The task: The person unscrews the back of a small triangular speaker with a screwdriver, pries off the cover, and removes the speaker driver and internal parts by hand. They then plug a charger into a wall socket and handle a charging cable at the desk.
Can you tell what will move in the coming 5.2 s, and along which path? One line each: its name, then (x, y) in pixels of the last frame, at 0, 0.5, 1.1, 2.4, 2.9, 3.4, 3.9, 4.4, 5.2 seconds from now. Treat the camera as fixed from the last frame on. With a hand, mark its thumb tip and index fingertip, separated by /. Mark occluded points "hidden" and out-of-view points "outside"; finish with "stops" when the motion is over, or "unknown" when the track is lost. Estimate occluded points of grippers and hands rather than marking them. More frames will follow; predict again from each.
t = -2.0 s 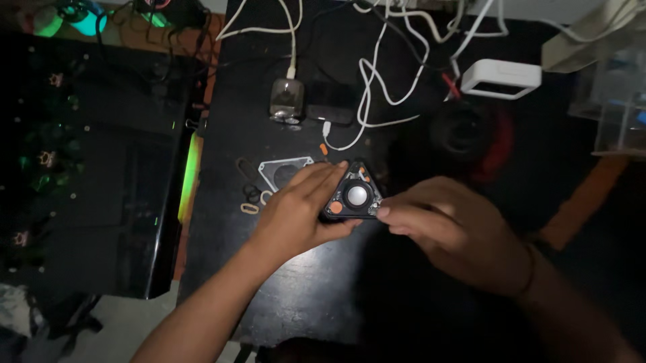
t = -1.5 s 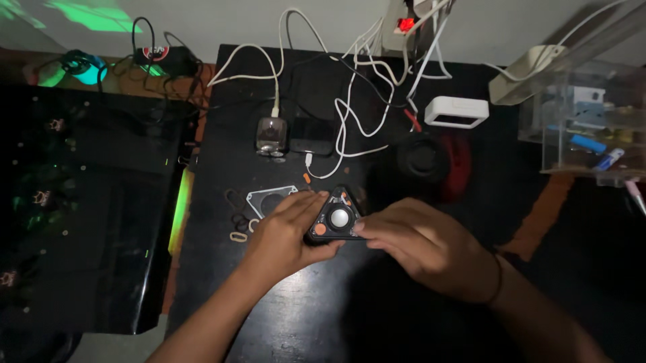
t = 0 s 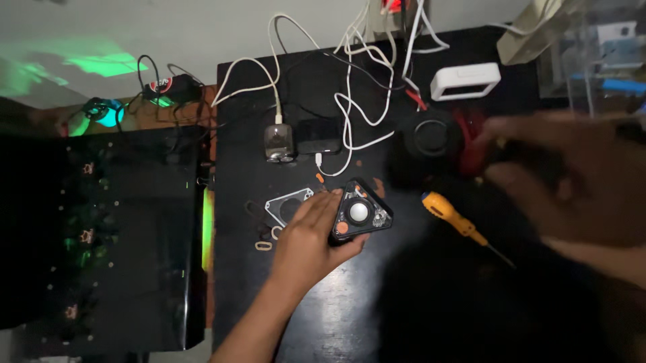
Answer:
black triangular speaker body: (358, 212) (369, 176) (384, 203) stops
small orange oval button: (320, 178) (320, 178) (320, 178) hidden hidden (346, 191) (365, 185) stops
black screwdriver with yellow trim: (505, 151) (417, 169) hidden hidden hidden hidden hidden hidden hidden
left hand: (361, 237)/(337, 192) (378, 203)/(347, 158) (296, 240)/(278, 207) (265, 216)/(241, 181) (279, 214)/(245, 176) (330, 207)/(321, 185) (362, 194)/(358, 182) (360, 186)/(360, 173) (364, 189)/(360, 183)
right hand: (486, 169)/(490, 123) (415, 191)/(409, 160) (403, 247)/(396, 223) (277, 174)/(276, 166) (281, 182)/(283, 177) (355, 196)/(349, 183) (379, 193)/(376, 179) (379, 192)/(371, 173) (374, 193)/(366, 175)

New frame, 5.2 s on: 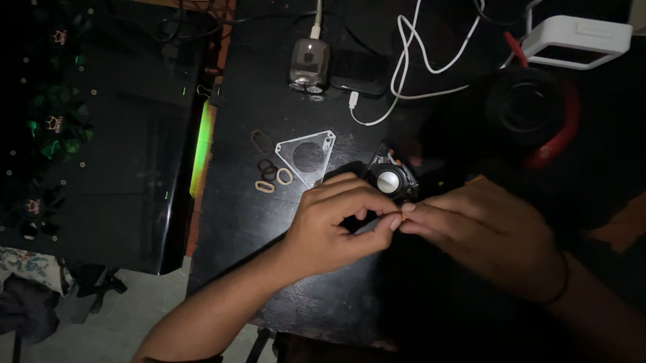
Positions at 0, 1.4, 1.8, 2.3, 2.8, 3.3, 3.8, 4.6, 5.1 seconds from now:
clear triangular cover: (308, 155) (308, 155) (308, 155) (308, 155) (308, 155) (308, 155) (318, 154) (335, 153) (382, 193)
small orange oval button: (403, 216) (411, 200) (417, 190) (415, 190) (413, 190) (416, 189) (415, 201) stops
left hand: (397, 222)/(394, 212) (414, 198)/(410, 182) (413, 190)/(414, 172) (407, 193)/(412, 178) (408, 194)/(414, 175) (412, 193)/(418, 169) (358, 187)/(355, 115) (334, 202)/(329, 129) (396, 277)/(348, 216)
right hand: (413, 236)/(412, 211) (432, 199)/(431, 182) (439, 197)/(438, 173) (433, 188)/(436, 174) (432, 186)/(432, 169) (435, 187)/(434, 168) (442, 186)/(444, 166) (439, 209)/(443, 184) (418, 252)/(419, 200)

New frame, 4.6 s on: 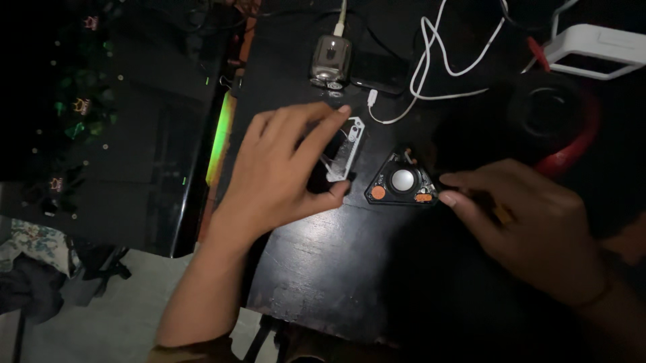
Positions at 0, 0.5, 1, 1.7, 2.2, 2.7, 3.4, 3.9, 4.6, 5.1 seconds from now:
clear triangular cover: (342, 149) (383, 208) (409, 207) (430, 188) (434, 186) (416, 189) (415, 170) (399, 168) (397, 157) (394, 157)
left hand: (342, 187)/(342, 112) (400, 262)/(358, 194) (393, 257)/(371, 205) (398, 222)/(391, 189) (408, 233)/(400, 183) (386, 205)/(400, 171) (388, 212)/(389, 147) (373, 199)/(382, 149) (371, 182)/(379, 136) (369, 177)/(375, 136)
right hand: (446, 199)/(452, 175) (423, 241)/(427, 190) (446, 230)/(451, 194) (470, 209)/(472, 178) (460, 241)/(465, 204) (435, 255)/(434, 229) (450, 202)/(462, 169) (430, 203)/(442, 174) (422, 190)/(431, 163) (421, 190)/(429, 164)

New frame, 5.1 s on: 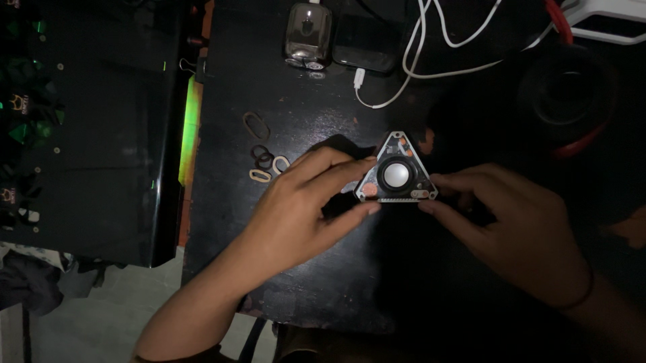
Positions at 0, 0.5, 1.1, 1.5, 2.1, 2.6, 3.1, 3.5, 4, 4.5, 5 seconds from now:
clear triangular cover: (397, 173) (396, 173) (399, 179) (396, 184) (406, 211) (433, 273) (422, 268) stops
orange-handled screwdriver: (501, 214) (501, 214) (501, 214) (501, 214) (501, 214) (501, 214) (501, 214) (501, 214) (488, 206) (467, 191) (551, 208)
left hand: (369, 208)/(374, 161) (372, 203)/(381, 151) (379, 224)/(394, 167) (375, 238)/(401, 159) (393, 301)/(437, 228) outside/(495, 350) outside/(482, 347) (576, 340)/(589, 309) (532, 214)/(532, 203) (508, 188)/(503, 181) (509, 167)/(504, 158)
right hand: (429, 216)/(437, 185) (429, 218)/(428, 180) (434, 239)/(438, 199) (435, 254)/(447, 213) (468, 319)/(470, 279) outside outside unknown

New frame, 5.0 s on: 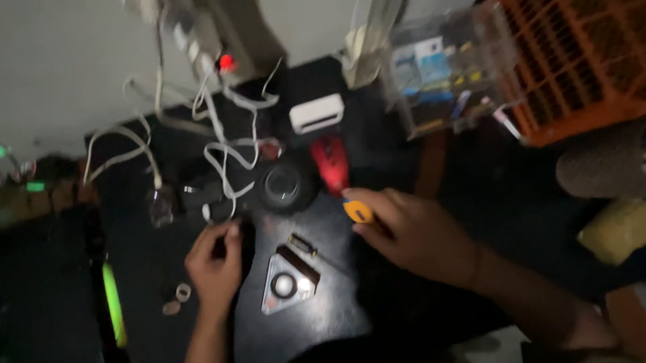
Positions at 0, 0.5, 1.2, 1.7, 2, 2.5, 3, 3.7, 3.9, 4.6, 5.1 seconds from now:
orange-handled screwdriver: (359, 212) (514, 62) (516, 39) (522, 44) (488, 122) (365, 275) (316, 312) (273, 306) (260, 313) (190, 346) (190, 346)
black screwdriver with yellow trim: (305, 248) (305, 248) (305, 248) (305, 248) (305, 248) (305, 248) (305, 248) (305, 248) (311, 252) (390, 213) (370, 233)
tiny metal screw: hidden hidden hidden hidden (386, 139) (287, 310) hidden hidden hidden hidden (222, 311)
left hand: (232, 229)/(232, 225) (251, 190)/(252, 186) (257, 177)/(256, 170) (239, 188)/(241, 184) (235, 235)/(235, 225) (269, 352)/(246, 328) outside/(218, 355) outside/(215, 353) outside/(217, 351) (206, 329)/(209, 314) (211, 320)/(212, 308)
right hand: (362, 230)/(353, 195) (528, 52)/(584, 24) (528, 33)/(571, 18) (534, 47)/(581, 26) (505, 123)/(546, 95) (374, 270)/(401, 249) (328, 290)/(331, 278) (297, 298)/(283, 269) (269, 317)/(248, 293) (288, 287)/(281, 252) (279, 295)/(274, 274)

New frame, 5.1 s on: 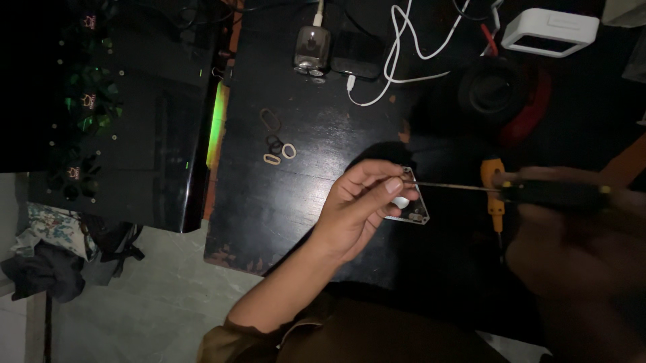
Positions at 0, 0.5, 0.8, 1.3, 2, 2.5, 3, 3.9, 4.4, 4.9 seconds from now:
black screwdriver with yellow trim: (535, 193) (530, 190) (523, 202) (521, 205) (539, 206) (473, 179) (436, 169) (438, 169) (428, 164) (419, 158)
tiny metal screw: (410, 183) (409, 184) (408, 185) (405, 180) hidden hidden hidden (410, 164) hidden hidden
left hand: (392, 185)/(399, 173) (390, 187)/(397, 175) (390, 186)/(398, 175) (389, 182)/(394, 171) (408, 197)/(409, 182) (411, 179)/(415, 168) (408, 173)/(412, 162) (402, 169)/(409, 158) (403, 168)/(410, 157) (402, 161)/(409, 150)
right hand: (533, 200)/(540, 175) (527, 188)/(551, 175) (516, 196)/(543, 183) (512, 207)/(549, 194) (504, 224)/(547, 209) (470, 201)/(501, 184) (432, 180)/(463, 154) (437, 180)/(454, 163) (431, 175)/(448, 151) (433, 166)/(437, 137)

